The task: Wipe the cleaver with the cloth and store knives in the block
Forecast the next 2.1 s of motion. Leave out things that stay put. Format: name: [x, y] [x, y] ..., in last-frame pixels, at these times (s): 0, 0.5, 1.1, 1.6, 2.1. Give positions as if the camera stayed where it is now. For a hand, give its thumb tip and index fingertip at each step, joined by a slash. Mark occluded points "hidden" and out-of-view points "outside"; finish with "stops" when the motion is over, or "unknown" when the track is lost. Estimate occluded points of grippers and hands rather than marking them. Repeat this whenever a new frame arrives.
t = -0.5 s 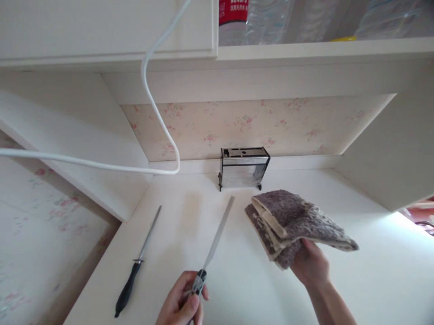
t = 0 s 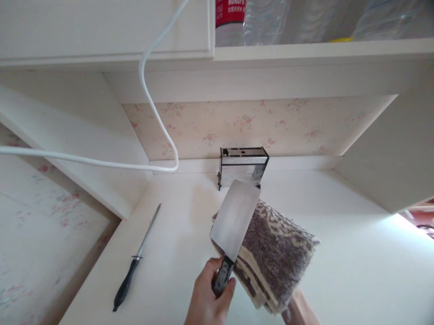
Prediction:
steel cleaver with dark handle: [234, 226] [240, 209] [227, 241] [231, 228] [240, 201]
brown patterned cloth: [273, 253] [258, 240] [245, 227] [308, 210] [239, 235]
left hand: [234, 276]/[230, 269] [232, 278]/[236, 263] [223, 286]/[234, 268] [210, 274]/[212, 264] [218, 261]/[222, 264]

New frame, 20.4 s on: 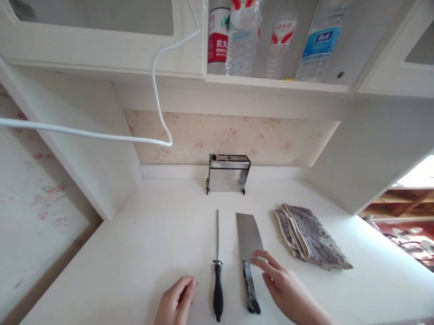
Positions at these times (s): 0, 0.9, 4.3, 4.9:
steel cleaver with dark handle: [250, 246] [251, 248] [244, 153] [244, 153]
right hand: [266, 275]/[248, 265] [260, 293]/[246, 294] [250, 180]/[256, 173] [241, 234]/[238, 232]

